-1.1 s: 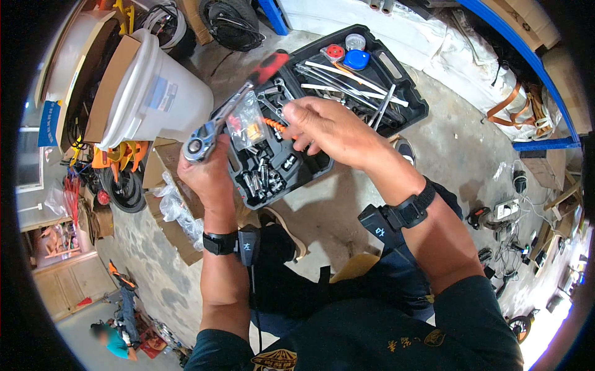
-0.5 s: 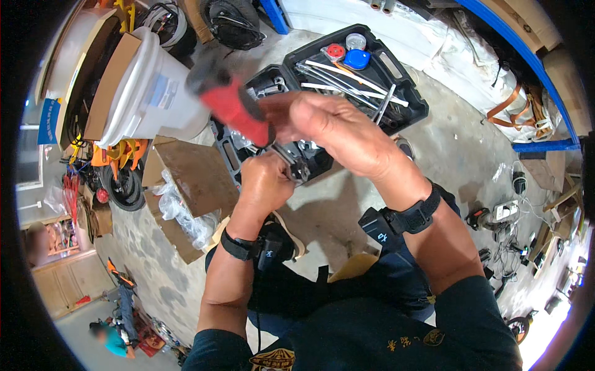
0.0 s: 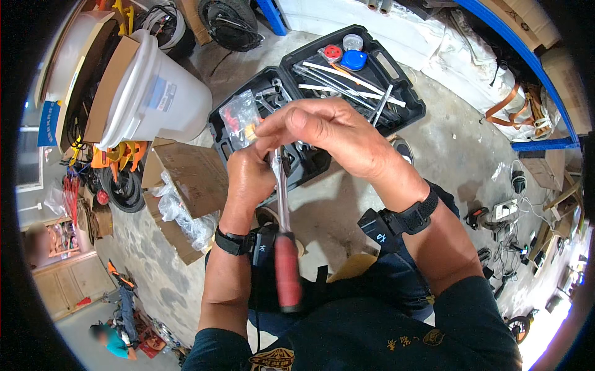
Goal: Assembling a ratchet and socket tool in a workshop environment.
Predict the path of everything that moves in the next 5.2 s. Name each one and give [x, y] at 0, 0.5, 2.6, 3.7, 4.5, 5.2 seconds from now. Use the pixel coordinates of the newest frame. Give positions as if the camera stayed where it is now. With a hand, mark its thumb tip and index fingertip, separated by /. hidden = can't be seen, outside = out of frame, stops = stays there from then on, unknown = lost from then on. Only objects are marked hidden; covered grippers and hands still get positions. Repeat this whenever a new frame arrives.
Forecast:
red-handled ratchet wrench: [284, 227] [270, 141] [269, 118] [270, 111] [284, 169] [253, 114]
left hand: [276, 156]/[276, 144] [233, 147]/[226, 142] [283, 170]/[281, 166] [257, 150]/[242, 151] [255, 144]/[252, 137] [217, 139]/[206, 139]
right hand: [286, 122]/[263, 135] [288, 101]/[286, 131] [285, 104]/[256, 107] [291, 80]/[280, 94] [290, 92]/[265, 130] [262, 125]/[279, 131]

